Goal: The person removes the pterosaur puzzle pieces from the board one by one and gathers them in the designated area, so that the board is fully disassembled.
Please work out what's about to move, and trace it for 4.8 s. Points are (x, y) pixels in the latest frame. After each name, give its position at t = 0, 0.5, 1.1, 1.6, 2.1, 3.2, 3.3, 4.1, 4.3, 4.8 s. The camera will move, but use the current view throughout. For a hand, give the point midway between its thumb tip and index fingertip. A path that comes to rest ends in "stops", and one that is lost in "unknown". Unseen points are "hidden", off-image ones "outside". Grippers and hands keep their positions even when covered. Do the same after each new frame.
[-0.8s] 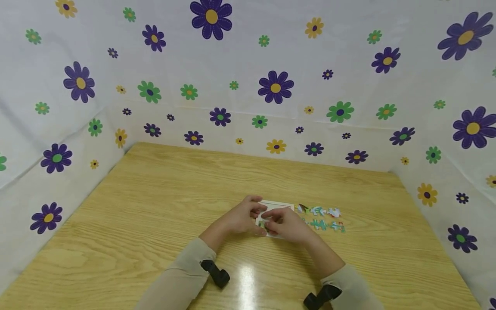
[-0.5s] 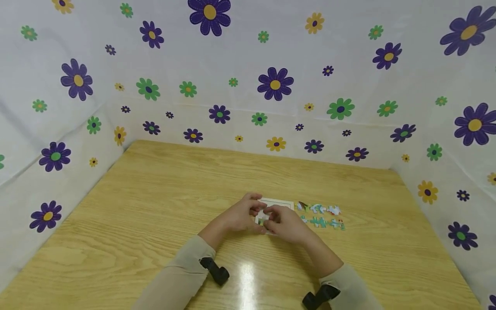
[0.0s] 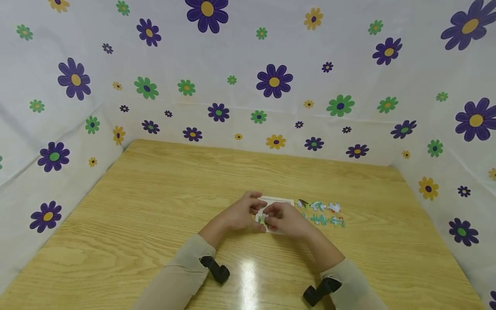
light green puzzle piece with dark patch: (262, 218) (264, 219) (271, 220) (297, 223) (302, 229) hidden hidden hidden hidden (304, 231)
yellow-green puzzle piece: hidden hidden hidden (275, 224) (275, 224) (274, 224) (274, 224) (275, 223) (275, 223) (302, 221)
right hand: (266, 214) (266, 212) (276, 212) (298, 219) (303, 226) (277, 220) (277, 221) (279, 220) (279, 220) (304, 215)

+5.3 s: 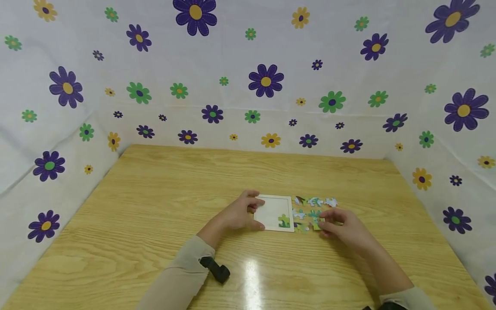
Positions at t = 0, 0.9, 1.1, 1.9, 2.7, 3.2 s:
green leafy corner puzzle piece: (284, 221) (284, 221) (284, 221) (288, 220) (318, 222) (333, 227)
right hand: (317, 219) (295, 215) (284, 216) (288, 213) (319, 216) (331, 222)

